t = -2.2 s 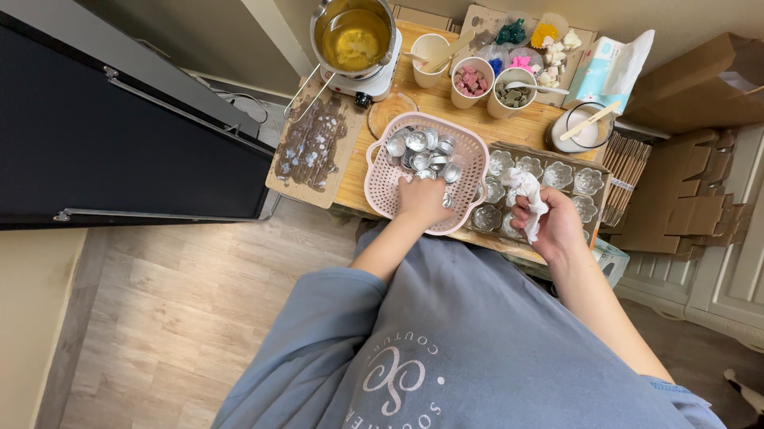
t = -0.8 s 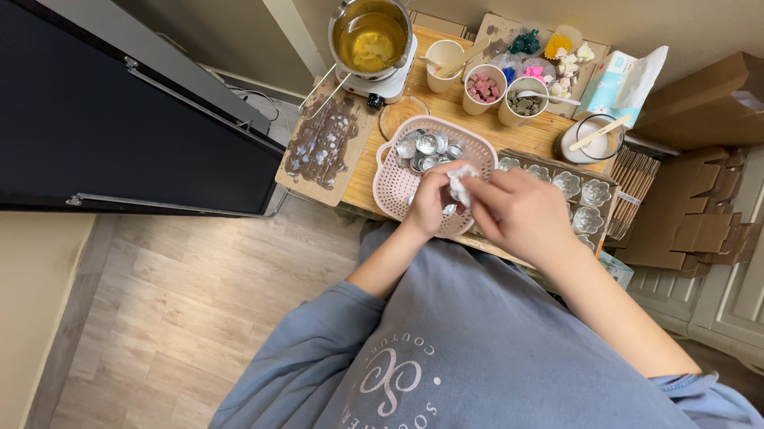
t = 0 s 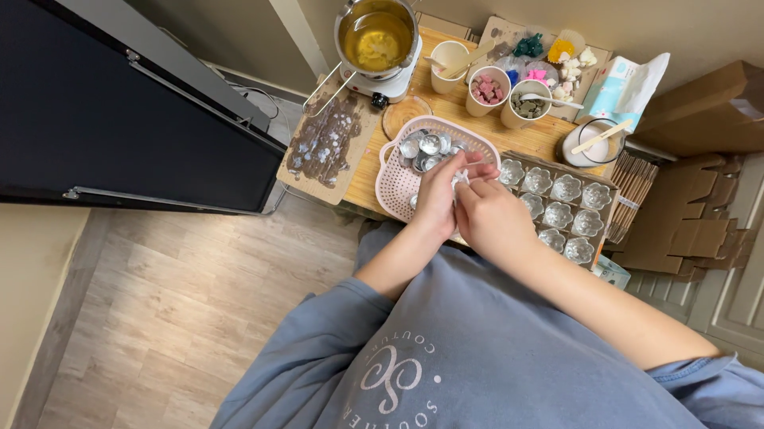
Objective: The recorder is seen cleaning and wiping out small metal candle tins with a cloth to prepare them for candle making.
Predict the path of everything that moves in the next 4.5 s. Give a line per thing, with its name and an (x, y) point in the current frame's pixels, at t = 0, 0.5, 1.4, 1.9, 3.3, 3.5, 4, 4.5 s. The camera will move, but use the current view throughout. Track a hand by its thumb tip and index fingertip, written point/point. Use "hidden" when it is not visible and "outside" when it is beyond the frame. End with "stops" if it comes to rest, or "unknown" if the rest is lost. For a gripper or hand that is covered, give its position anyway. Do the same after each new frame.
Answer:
crumpled white wiping cloth: (460, 179) (464, 184) (468, 222) (479, 221) (450, 211) (440, 199) (427, 201) (449, 203)
small silver candle tin: hidden hidden hidden (465, 197) (431, 190) (416, 180) (396, 172) (405, 148)
left hand: (458, 155)/(478, 158) (465, 167)/(489, 158) (462, 172)/(487, 171) (463, 179)/(489, 188) (422, 174)/(439, 186) (406, 165)/(420, 171) (384, 158)/(399, 157) (398, 121)/(417, 131)
right hand: (461, 206)/(465, 199) (459, 217)/(465, 212) (462, 205)/(449, 208) (470, 202)/(466, 202) (446, 196)/(450, 208) (448, 197)/(436, 199) (442, 211)/(437, 204) (438, 208)/(438, 204)

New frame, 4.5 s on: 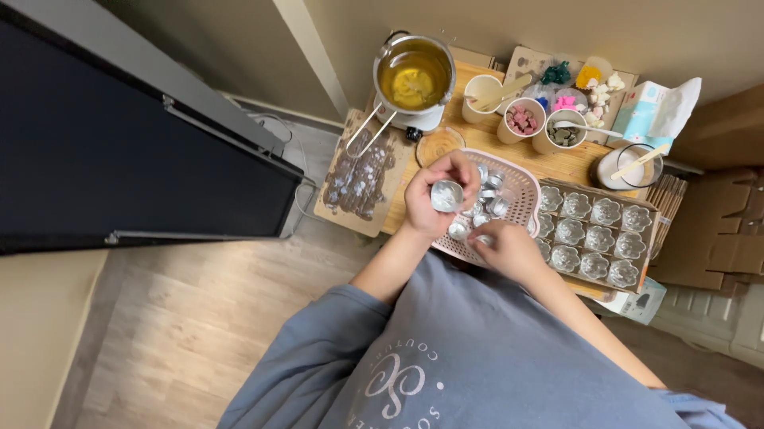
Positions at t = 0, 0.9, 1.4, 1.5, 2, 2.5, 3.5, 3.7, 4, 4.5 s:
crumpled white wiping cloth: (483, 238) (477, 174) (473, 144) (471, 154) (475, 181) (478, 203) (522, 181) (531, 167) (510, 145) (506, 155)
small silver candle tin: (446, 195) (469, 157) hidden hidden hidden hidden (483, 135) (490, 141) (499, 139) (493, 158)
left hand: (439, 170)/(458, 178) (457, 128)/(479, 133) (473, 137)/(478, 147) (477, 133)/(488, 141) (485, 109)/(512, 90) (488, 142)/(525, 127) (496, 154)/(500, 110) (496, 161)/(509, 113) (487, 155)/(494, 141) (481, 163)/(485, 156)
right hand: (472, 243)/(472, 239) (457, 184)/(473, 150) (475, 165)/(471, 146) (478, 160)/(471, 143) (475, 158)/(471, 141) (485, 173)/(485, 169) (528, 158)/(511, 151) (560, 149)/(553, 149) (525, 136)/(533, 130) (516, 150)/(522, 136)

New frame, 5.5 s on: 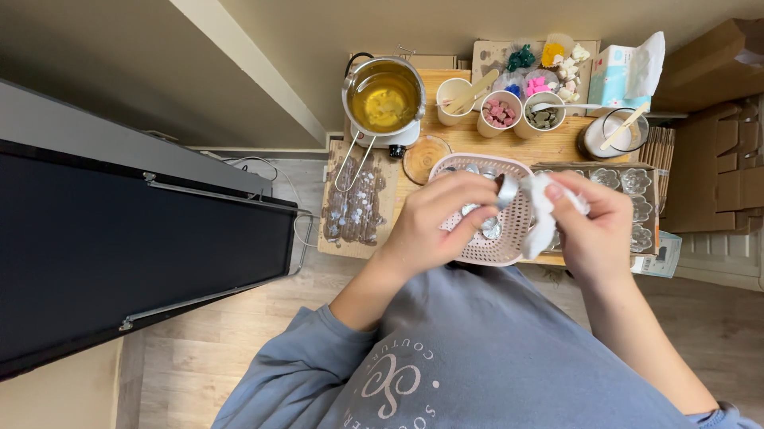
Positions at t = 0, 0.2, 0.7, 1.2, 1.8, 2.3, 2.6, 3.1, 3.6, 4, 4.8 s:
crumpled white wiping cloth: (544, 212) (557, 210) (550, 218) (552, 196) (569, 213) (573, 219) (576, 220) (576, 221) (576, 221) (562, 233) (564, 261)
small silver candle tin: (506, 191) (522, 203) (520, 208) (448, 177) (438, 180) (430, 192) (430, 192) (430, 192) (430, 192) (430, 192) hidden
small silver candle tin: (460, 239) (460, 239) (460, 239) (460, 239) (460, 239) (467, 240) (473, 240) (477, 192) (482, 199) stops
small silver candle tin: hidden hidden hidden (482, 240) (482, 240) (482, 240) (482, 240) (482, 240) (484, 242) (497, 240) (536, 249)
left hand: (494, 211)/(492, 198) (493, 229)/(514, 215) (489, 224)/(506, 210) (446, 192)/(443, 188) (432, 192)/(434, 186) (469, 242)/(468, 231) (462, 242)/(464, 242) (466, 202)/(466, 199) (482, 256)/(476, 233) (503, 253)/(498, 226) (553, 273)/(559, 236)
right hand: (549, 190)/(540, 182) (576, 183)/(556, 177) (573, 197)/(557, 192) (573, 182)/(556, 177) (581, 202)/(568, 197) (584, 207)/(573, 203) (587, 207)/(576, 203) (587, 207)/(577, 204) (586, 209)/(577, 206) (570, 218)/(558, 213) (569, 267)/(555, 252)

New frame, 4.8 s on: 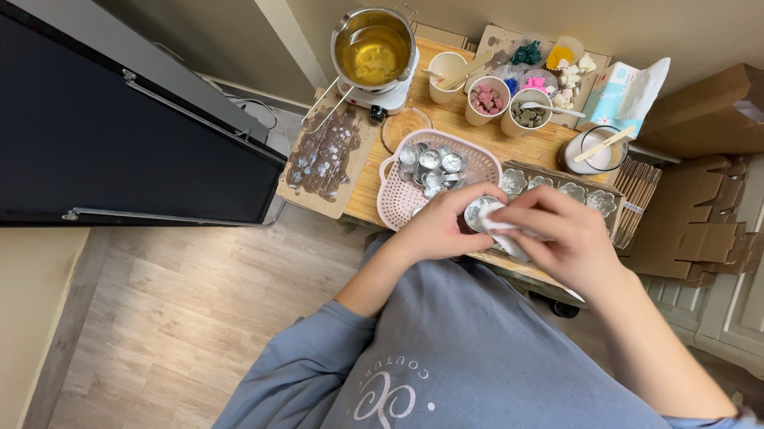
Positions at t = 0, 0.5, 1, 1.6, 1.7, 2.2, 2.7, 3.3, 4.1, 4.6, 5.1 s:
crumpled white wiping cloth: (501, 226) hidden hidden (465, 217) (468, 216) (467, 219) (470, 208) (474, 211) (461, 212) (475, 203) (471, 210)
small silver candle tin: (480, 213) (467, 222) (459, 217) hidden hidden hidden hidden (460, 208) hidden hidden (430, 191)
left hand: (490, 240)/(505, 204) (476, 250)/(480, 229) (458, 249)/(464, 237) (464, 221)/(465, 207) (461, 217)/(460, 206) (454, 209)/(457, 199) (461, 199)/(457, 195) (469, 234)/(474, 204) (463, 204)/(461, 198) (460, 197)/(465, 188) (433, 206)/(431, 177)
right hand: (505, 234)/(494, 216) (491, 247)/(466, 227) (487, 242)/(461, 212) (475, 224)/(471, 220) (477, 223)/(473, 216) (469, 214)/(470, 216) (469, 204)/(473, 212) (467, 205)/(467, 217) (459, 207)/(466, 217) (474, 207)/(477, 208) (475, 202)/(466, 207)

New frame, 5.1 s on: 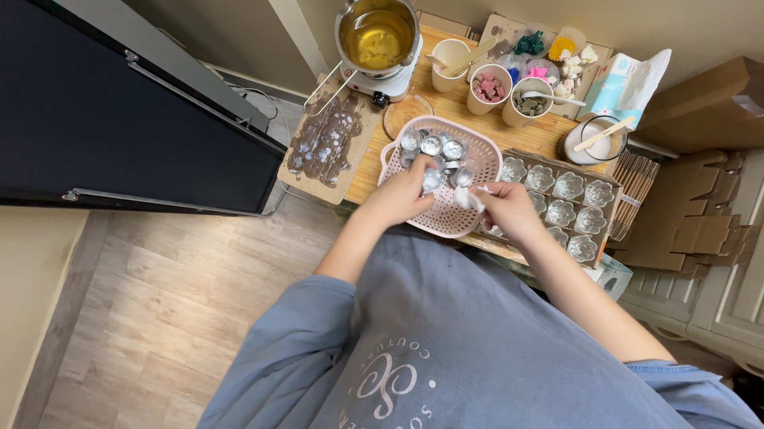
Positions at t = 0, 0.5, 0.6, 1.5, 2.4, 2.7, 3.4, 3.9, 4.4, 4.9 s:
crumpled white wiping cloth: (470, 199) (461, 206) (459, 205) (478, 200) (501, 183) (482, 178) (475, 179) (469, 184) (463, 188) (467, 190)
left hand: (433, 195)/(431, 166) (407, 184)/(408, 183) (402, 186)/(401, 184) (408, 195)/(414, 188) (472, 204)/(480, 168) (480, 208)/(475, 172) (472, 186)/(473, 166) (471, 194)/(470, 173) (464, 222)/(468, 205) (466, 195)/(481, 176)
right hand: (474, 191)/(466, 196) (466, 210)/(462, 203) (465, 210)/(461, 201) (476, 197)/(477, 189) (493, 188)/(513, 181) (502, 198)/(497, 180) (467, 181)/(471, 175) (465, 200)/(461, 195) (495, 213)/(467, 198) (482, 203)/(478, 193)

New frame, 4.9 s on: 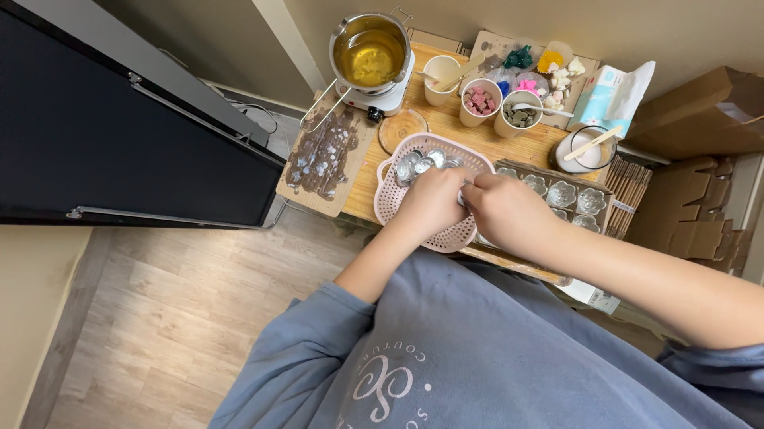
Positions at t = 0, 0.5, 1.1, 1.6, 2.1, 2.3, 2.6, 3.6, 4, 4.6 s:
crumpled white wiping cloth: (461, 197) (459, 203) (474, 188) (440, 225) (468, 222) (468, 225) (470, 226) (471, 218) (481, 196) (468, 186)
small silver candle tin: hidden hidden (415, 174) (421, 184) (441, 153) (443, 152) (423, 150) stops
small silver candle tin: (418, 213) (418, 213) (418, 213) (418, 213) (418, 213) (418, 213) (418, 213) (429, 196) (433, 188) (445, 185)
left hand: (461, 202)/(475, 184) (470, 192)/(456, 179) (449, 185)/(442, 157) (457, 218)/(462, 174) (452, 170)/(441, 136) (450, 171)/(440, 126) (436, 171)/(424, 112) (409, 221)/(407, 210) (439, 205)/(433, 173) (457, 201)/(461, 163)
right hand: (475, 209)/(471, 200) (465, 193)/(466, 197) (485, 187)/(480, 193) (453, 227)/(454, 217) (475, 224)/(474, 216) (476, 227)/(474, 219) (479, 227)/(477, 218) (480, 213)/(468, 213) (490, 192)/(477, 191) (471, 207)/(472, 186)

